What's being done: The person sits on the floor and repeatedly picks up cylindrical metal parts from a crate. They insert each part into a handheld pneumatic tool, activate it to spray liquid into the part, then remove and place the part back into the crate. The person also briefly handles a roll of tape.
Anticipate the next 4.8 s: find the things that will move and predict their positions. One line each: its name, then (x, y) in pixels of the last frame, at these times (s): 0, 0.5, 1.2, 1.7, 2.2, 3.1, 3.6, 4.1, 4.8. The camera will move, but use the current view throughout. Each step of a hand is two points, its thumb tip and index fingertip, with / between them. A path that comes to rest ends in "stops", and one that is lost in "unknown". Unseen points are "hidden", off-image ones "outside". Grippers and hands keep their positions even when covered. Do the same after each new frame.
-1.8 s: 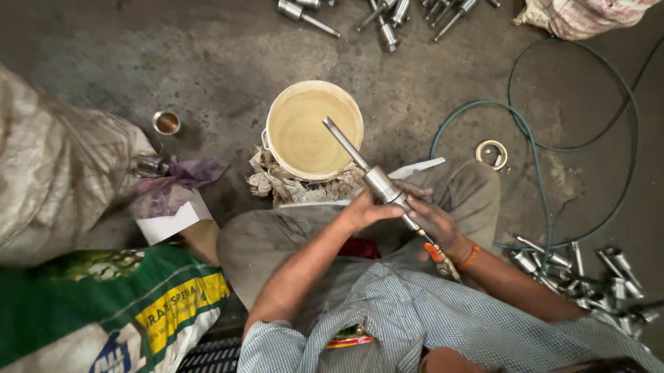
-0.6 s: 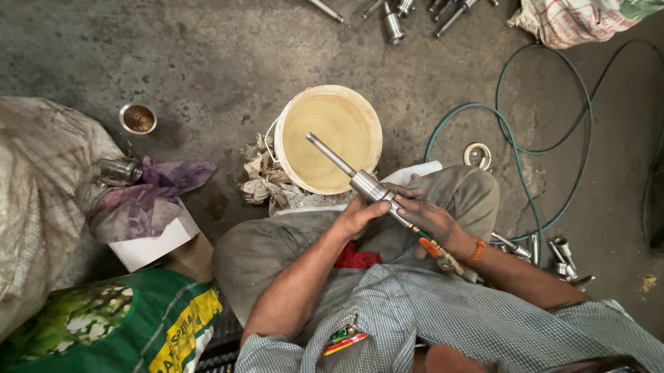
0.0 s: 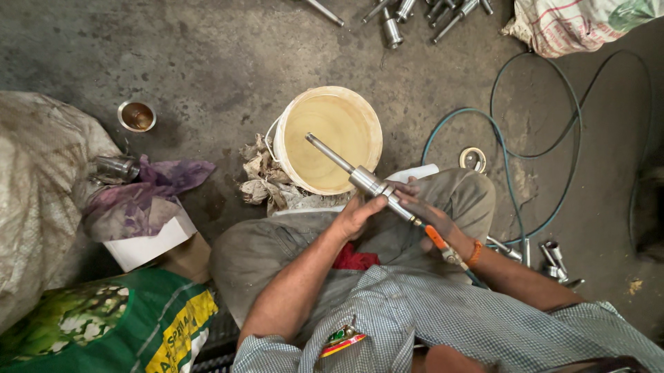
steel cylindrical part with long shaft: (355, 173) (350, 168) (354, 160) (338, 159) (327, 159) (353, 184) (386, 225) (485, 263) (425, 231)
pneumatic tool with orange valve lever and hose: (413, 219) (415, 202) (422, 181) (405, 174) (387, 168) (417, 215) (430, 268) (503, 306) (434, 261)
left hand: (384, 202)/(404, 196) (380, 200)/(397, 184) (382, 207)/(391, 170) (386, 219)/(398, 194) (387, 216)/(393, 189) (359, 200)/(388, 199) (387, 224)/(404, 230) (545, 315)/(515, 277) (460, 229)/(450, 222)
right hand: (424, 248)/(403, 202) (442, 210)/(404, 184) (463, 173)/(399, 179) (444, 167)/(384, 174) (419, 159)/(378, 172) (448, 222)/(413, 203) (447, 276)/(469, 262) (481, 291)/(451, 302) (420, 268)/(412, 256)

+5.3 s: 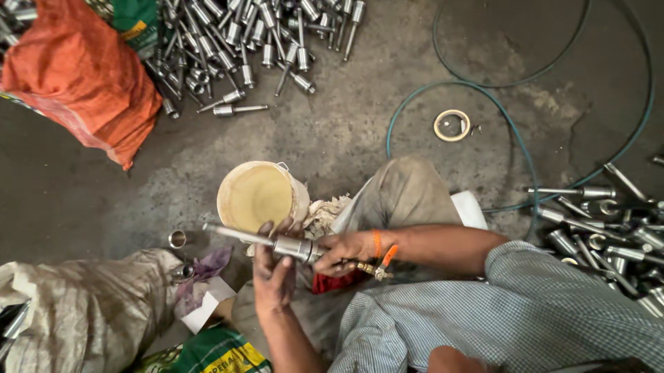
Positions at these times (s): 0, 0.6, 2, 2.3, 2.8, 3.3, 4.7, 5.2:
steel cylindrical part with long shaft: (272, 242) (274, 250) (274, 232) (275, 223) (284, 180) (304, 144) (233, 187) (249, 368)
pneumatic tool with orange valve lever and hose: (342, 261) (349, 257) (343, 247) (345, 242) (345, 215) (350, 198) (341, 184) (343, 183)
left hand: (288, 260)/(270, 229) (255, 255)/(239, 234) (246, 209)/(238, 216) (254, 210)/(246, 197) (251, 127)/(256, 148) (290, 106)/(278, 99) (242, 184)/(237, 165) outside
right hand: (320, 269)/(332, 269) (321, 275)/(307, 261) (319, 264)/(301, 240) (320, 258)/(304, 237) (320, 224)/(313, 201) (332, 202)/(324, 187) (321, 189)/(322, 178) (325, 186)/(333, 179)

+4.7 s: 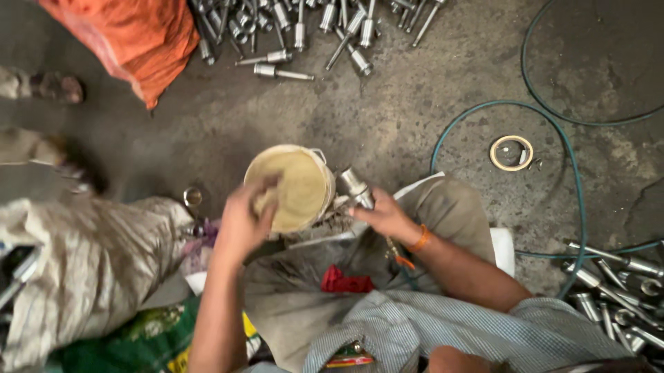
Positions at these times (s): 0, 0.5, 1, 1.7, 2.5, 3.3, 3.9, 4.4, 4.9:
steel cylindrical part with long shaft: (264, 201) (239, 365) outside hidden hidden hidden hidden hidden hidden
steel cylindrical part with long shaft: hidden hidden hidden outside (248, 361) (283, 296) (299, 239) (291, 245) (287, 263)
pneumatic tool with orange valve lever and hose: (371, 209) (376, 212) (381, 202) (379, 217) (356, 251) (350, 315) (347, 282) (350, 267) (349, 280)
left hand: (274, 198)/(273, 177) outside outside outside (256, 351)/(241, 346) (286, 334)/(291, 301) (205, 308)/(217, 243) (225, 291)/(243, 235) (239, 301)/(247, 241)
right hand: (350, 211)/(352, 195) (356, 210)/(366, 204) (361, 197)/(367, 191) (358, 209)/(364, 207) (338, 260)/(342, 244) (338, 325)/(324, 298) (326, 291)/(318, 266) (332, 281)/(329, 262) (332, 287)/(321, 265)

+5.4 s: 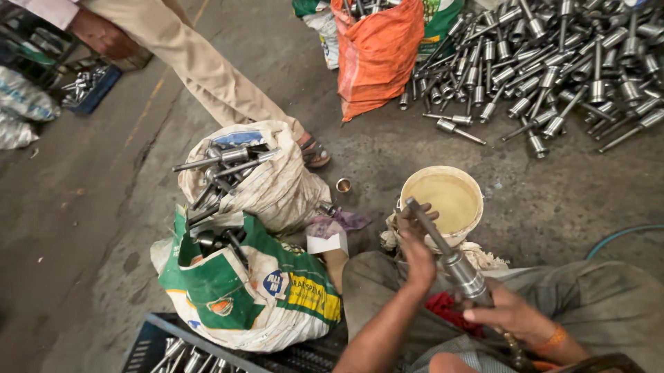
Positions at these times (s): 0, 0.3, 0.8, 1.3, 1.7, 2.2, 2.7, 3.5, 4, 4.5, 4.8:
steel cylindrical part with long shaft: (448, 254) (446, 253) (446, 252) (543, 198) (565, 200) (579, 206) (569, 204) (569, 205) (522, 266) (487, 251) (491, 254)
pneumatic tool with orange valve lever and hose: (492, 316) (485, 313) (486, 310) (534, 279) (549, 269) (553, 264) (548, 266) (558, 267) (551, 327) (522, 318) (531, 320)
left hand: (404, 233)/(415, 202) (458, 240)/(454, 219) (464, 247)/(462, 229) (488, 290)/(471, 257) (542, 341)/(547, 317) (559, 317)/(557, 308) (559, 295)/(544, 285) (535, 266)/(528, 266) (542, 298)/(558, 310) (508, 277)/(512, 287) (513, 277)/(523, 288)
right hand: (462, 313)/(457, 295) (466, 308)/(457, 292) (466, 311)/(459, 299) (522, 267)/(512, 258) (532, 242)/(541, 257) (537, 240)/(544, 254) (535, 243)/(540, 252) (545, 245)/(550, 253) (541, 327)/(531, 320) (549, 345)/(547, 307) (559, 339)/(543, 310)

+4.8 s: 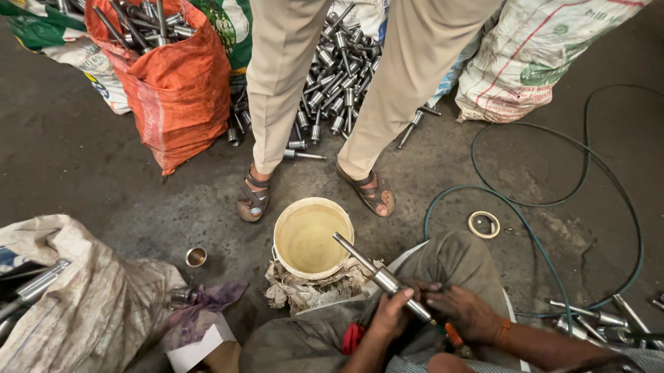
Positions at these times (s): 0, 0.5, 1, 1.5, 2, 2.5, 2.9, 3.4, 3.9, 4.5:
steel cylindrical part with long shaft: (378, 273) (379, 274) (380, 280) (345, 263) (338, 258) (333, 256) (334, 253) (331, 246) (327, 243) (308, 242)
pneumatic tool with orange valve lever and hose: (430, 318) (433, 315) (434, 320) (399, 299) (391, 285) (385, 282) (389, 274) (386, 250) (378, 243) (355, 239)
left hand: (409, 292)/(417, 296) (414, 296)/(432, 285) (410, 299)/(427, 294) (372, 276)/(397, 275) (355, 266)/(386, 263) (342, 262)/(385, 255) (340, 260)/(379, 243) (353, 260)/(374, 245) (357, 261)/(371, 248) (351, 260)/(373, 249)
right hand: (446, 317)/(430, 301) (448, 324)/(427, 303) (452, 335)/(430, 309) (417, 333)/(395, 289) (407, 315)/(389, 276) (402, 308)/(384, 272) (415, 288)/(398, 267) (409, 234)/(375, 251) (405, 226)/(371, 248) (374, 226)/(356, 237)

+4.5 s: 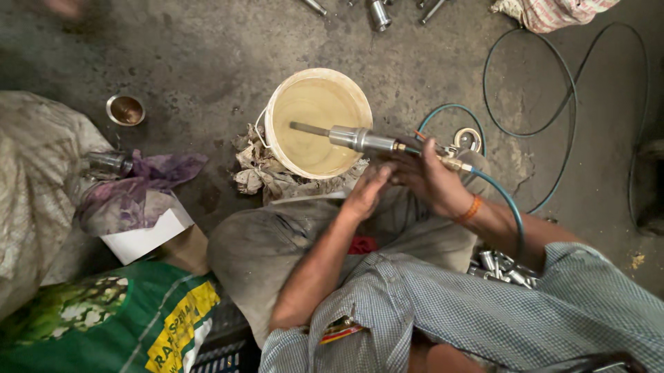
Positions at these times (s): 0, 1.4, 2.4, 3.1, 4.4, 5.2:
steel cylindrical part with long shaft: (332, 134) (376, 144) (356, 139) (433, 188) (384, 186) (368, 194)
pneumatic tool with orange valve lever and hose: (395, 146) (434, 184) (405, 195) (476, 245) (419, 227) (404, 224)
left hand: (385, 170)/(405, 160) (380, 149)/(418, 157) (373, 159)/(395, 179) (462, 222)/(474, 200) (413, 217)/(399, 181) (405, 189)/(385, 180)
right hand: (432, 140)/(391, 142) (450, 203)/(427, 171) (448, 229)/(441, 198) (465, 221)/(435, 209) (403, 236)/(383, 218) (387, 228)/(382, 192)

